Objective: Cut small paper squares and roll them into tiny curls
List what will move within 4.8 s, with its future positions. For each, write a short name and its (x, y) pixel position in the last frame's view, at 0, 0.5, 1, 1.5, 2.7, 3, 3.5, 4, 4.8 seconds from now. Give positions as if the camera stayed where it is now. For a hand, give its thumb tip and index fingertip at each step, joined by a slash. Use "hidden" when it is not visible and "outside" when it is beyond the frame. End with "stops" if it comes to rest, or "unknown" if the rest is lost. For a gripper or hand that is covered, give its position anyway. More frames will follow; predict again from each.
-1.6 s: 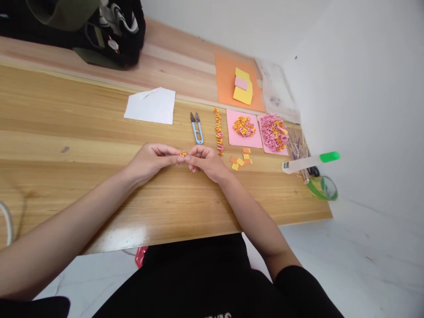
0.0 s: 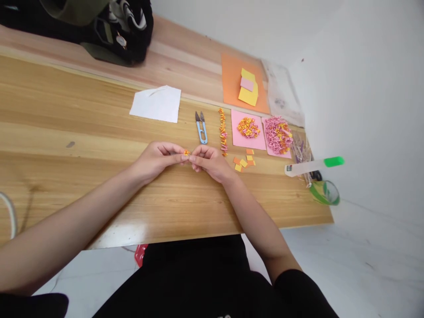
small orange paper curl: (186, 153) (188, 153) (187, 153) (187, 152) (187, 153) (187, 154) (188, 153) (189, 155) (201, 145)
left hand: (192, 160)/(186, 158) (192, 159)/(188, 154) (193, 160)/(189, 155) (192, 159)/(188, 154) (192, 161)/(186, 157) (192, 161)/(186, 159) (193, 159)/(188, 160) (193, 162)/(188, 162) (196, 169)/(195, 168)
right hand: (187, 158)/(193, 160) (189, 155)/(193, 158) (187, 156)/(193, 158) (187, 156)/(193, 158) (195, 150)/(198, 155) (195, 151)/(198, 155) (193, 153)/(193, 152) (192, 155)/(192, 153) (205, 146)/(206, 144)

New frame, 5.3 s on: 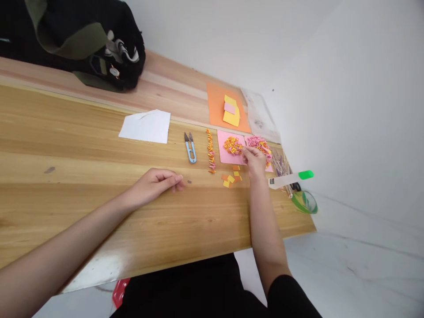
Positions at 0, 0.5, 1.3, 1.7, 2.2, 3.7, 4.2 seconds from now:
left hand: (186, 179)/(185, 188) (185, 176)/(183, 187) (184, 175)/(182, 187) (181, 176)/(182, 187) (183, 176)/(183, 187) (191, 189)/(189, 192) (192, 190)/(189, 191)
right hand: (241, 147)/(243, 148) (241, 148)/(242, 149) (240, 151)/(241, 149) (239, 149)/(240, 149) (247, 147)/(246, 149) (247, 153)/(244, 153) (254, 149)/(249, 151)

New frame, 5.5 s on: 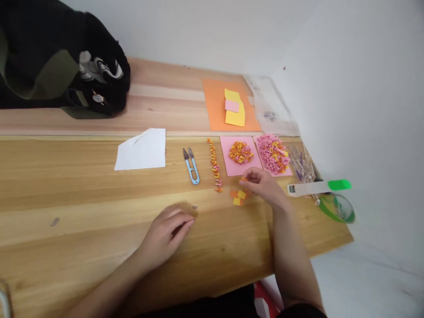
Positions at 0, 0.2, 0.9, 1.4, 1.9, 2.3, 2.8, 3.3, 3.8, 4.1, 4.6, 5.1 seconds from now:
blue thread snips: (191, 166) (191, 166) (191, 166) (191, 166) (183, 163) (209, 180) (215, 199) (217, 200) (218, 201) stops
small orange and yellow paper square: (243, 180) (223, 200) (198, 211) (199, 188) (179, 185) (192, 191) (200, 196) (199, 196) (201, 196) (203, 197) (204, 198) (200, 196)
left hand: (190, 222)/(195, 225) (190, 223)/(195, 222) (201, 220)/(193, 222) (204, 195)/(197, 196) (184, 195)/(182, 192) (194, 200)/(190, 195) (199, 197)/(196, 198) (198, 195)/(194, 199) (200, 196)/(196, 199) (202, 197)/(198, 201) (204, 200)/(200, 201) (198, 195)/(194, 199)
right hand: (237, 183)/(243, 182) (217, 209)/(219, 197) (192, 225)/(189, 211) (198, 181)/(200, 187) (183, 182)/(184, 165) (213, 191)/(211, 183) (219, 208)/(214, 202) (226, 207)/(213, 207) (226, 208)/(214, 210) (224, 209)/(213, 211) (222, 216)/(215, 214) (221, 213)/(214, 210)

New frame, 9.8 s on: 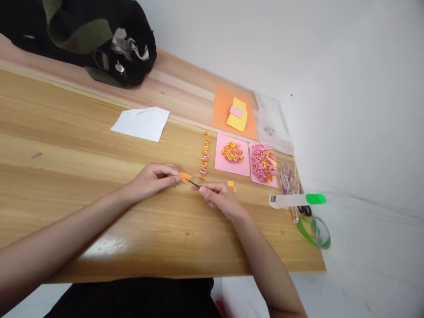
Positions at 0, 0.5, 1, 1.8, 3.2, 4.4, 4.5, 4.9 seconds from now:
blue thread snips: (200, 186) (199, 186) (200, 185) (200, 185) (190, 187) stops
left hand: (185, 180)/(182, 185) (183, 179)/(180, 185) (180, 177)/(180, 182) (182, 176)/(179, 180) (179, 168)/(177, 176) (178, 172)/(175, 182) stops
right hand: (199, 189)/(191, 192) (199, 188)/(191, 193) (200, 188)/(191, 191) (200, 186)/(192, 190) (187, 191)/(182, 187) stops

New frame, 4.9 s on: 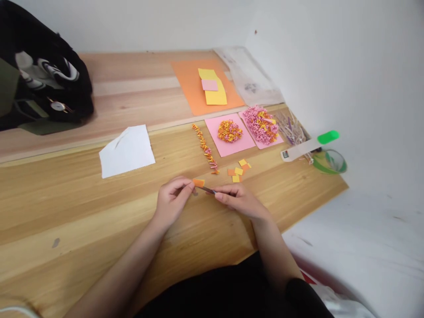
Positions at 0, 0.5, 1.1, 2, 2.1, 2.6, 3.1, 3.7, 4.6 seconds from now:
blue thread snips: (211, 191) (211, 190) (213, 191) (212, 190) (213, 190) (219, 185) (221, 185) (226, 175) (226, 179)
small orange and yellow paper square: (199, 183) (196, 180) (195, 180) (197, 180) (196, 180) (196, 180) (199, 181) (208, 189) (212, 191)
left hand: (194, 183)/(197, 192) (191, 181)/(194, 187) (192, 181)/(194, 187) (193, 182)/(196, 189) (192, 181)/(195, 187) (193, 181)/(194, 187) (196, 182)/(197, 188) (202, 191)/(208, 190) (206, 192)/(206, 196)
right hand: (213, 196)/(203, 193) (213, 196)/(205, 194) (214, 197)/(205, 191) (214, 196)/(206, 194) (215, 196)/(206, 195) (222, 188)/(211, 190) (219, 186)/(218, 185) (218, 184)/(218, 180) (214, 190)/(218, 183)

